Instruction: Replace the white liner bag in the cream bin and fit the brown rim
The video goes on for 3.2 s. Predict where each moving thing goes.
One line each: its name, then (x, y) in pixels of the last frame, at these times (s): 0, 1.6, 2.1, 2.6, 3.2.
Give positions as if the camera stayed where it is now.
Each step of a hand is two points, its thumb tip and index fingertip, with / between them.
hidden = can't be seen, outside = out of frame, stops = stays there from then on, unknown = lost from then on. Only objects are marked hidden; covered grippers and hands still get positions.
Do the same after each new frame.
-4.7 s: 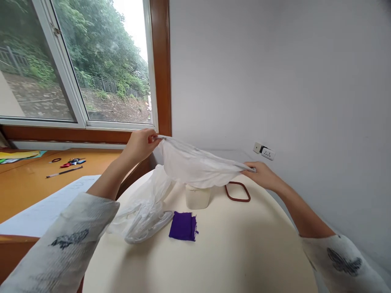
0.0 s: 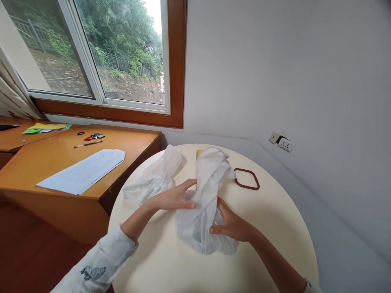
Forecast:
white liner bag with paper scraps: (206, 203) (211, 211) (199, 212) (191, 230) (176, 238)
left hand: (197, 207)/(204, 182) (213, 213)/(215, 188) (199, 209)/(203, 207) (197, 217)/(200, 219) (197, 228)/(209, 203)

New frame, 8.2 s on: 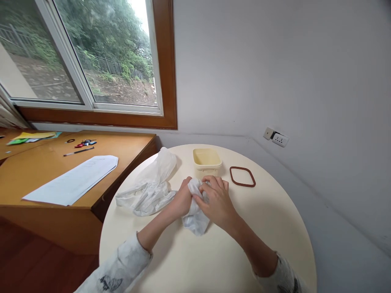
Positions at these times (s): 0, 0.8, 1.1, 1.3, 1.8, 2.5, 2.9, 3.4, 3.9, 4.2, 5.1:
white liner bag with paper scraps: (196, 212) (199, 214) (202, 212) (203, 210) (206, 202) (204, 210) (203, 212) (206, 211) (202, 213) (206, 208) (245, 161)
purple cloth: (184, 199) (184, 199) (184, 199) (184, 199) (184, 199) (184, 199) (184, 199) (184, 199) hidden hidden (188, 192)
right hand: (196, 196)/(200, 195) (202, 197)/(200, 183) (204, 186)/(205, 192) (210, 182)/(209, 187) (217, 176)/(215, 178) (210, 205)/(208, 198) (205, 207)/(203, 195) (207, 200)/(207, 196) (204, 207)/(203, 199) (207, 205)/(204, 188) (254, 138)/(254, 140)

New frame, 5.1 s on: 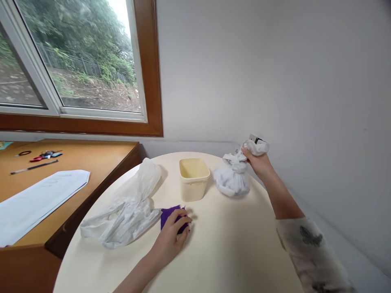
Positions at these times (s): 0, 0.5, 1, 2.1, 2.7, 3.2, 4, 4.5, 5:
white liner bag with paper scraps: (234, 173) (216, 161) (214, 161) (216, 165) stops
cream plastic bin: (194, 179) (194, 179) (194, 179) (196, 184) (203, 202) (204, 201) (202, 202) (202, 206) (203, 206)
purple cloth: (173, 219) (173, 212) (173, 212) (174, 226) (178, 243) (166, 262) (207, 217) (201, 217) (197, 220)
left hand: (188, 228)/(194, 224) (183, 230)/(190, 224) (184, 230)/(191, 225) (172, 226)/(177, 212) (161, 254)/(179, 240) (161, 244)/(165, 249) (193, 210)/(190, 175) (195, 238)/(197, 196) (196, 237)/(193, 216)
right hand: (241, 149)/(242, 151) (221, 146)/(221, 146) (218, 156)/(220, 150) (202, 195)/(199, 195) (212, 223)/(206, 223) (213, 225)/(206, 224) (211, 225)/(204, 225) (211, 228)/(204, 228) (211, 220)/(201, 218)

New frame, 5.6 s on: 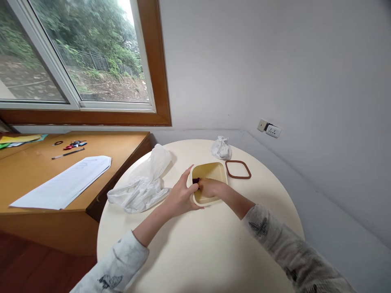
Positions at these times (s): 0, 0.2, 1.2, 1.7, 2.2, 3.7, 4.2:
purple cloth: (196, 181) (198, 170) (195, 188) (200, 193) (197, 189) (194, 192) (202, 194)
left hand: (203, 206)/(199, 193) (204, 205)/(198, 194) (196, 202)/(194, 192) (197, 202)/(199, 192) (197, 199)/(196, 187) (202, 204)/(194, 176) (200, 201)/(192, 169)
right hand: (201, 190)/(200, 191) (201, 183)/(196, 176) (197, 194)/(197, 196) (210, 200)/(208, 202) (202, 195)/(203, 197) (197, 195)/(197, 199) (213, 195)/(215, 205)

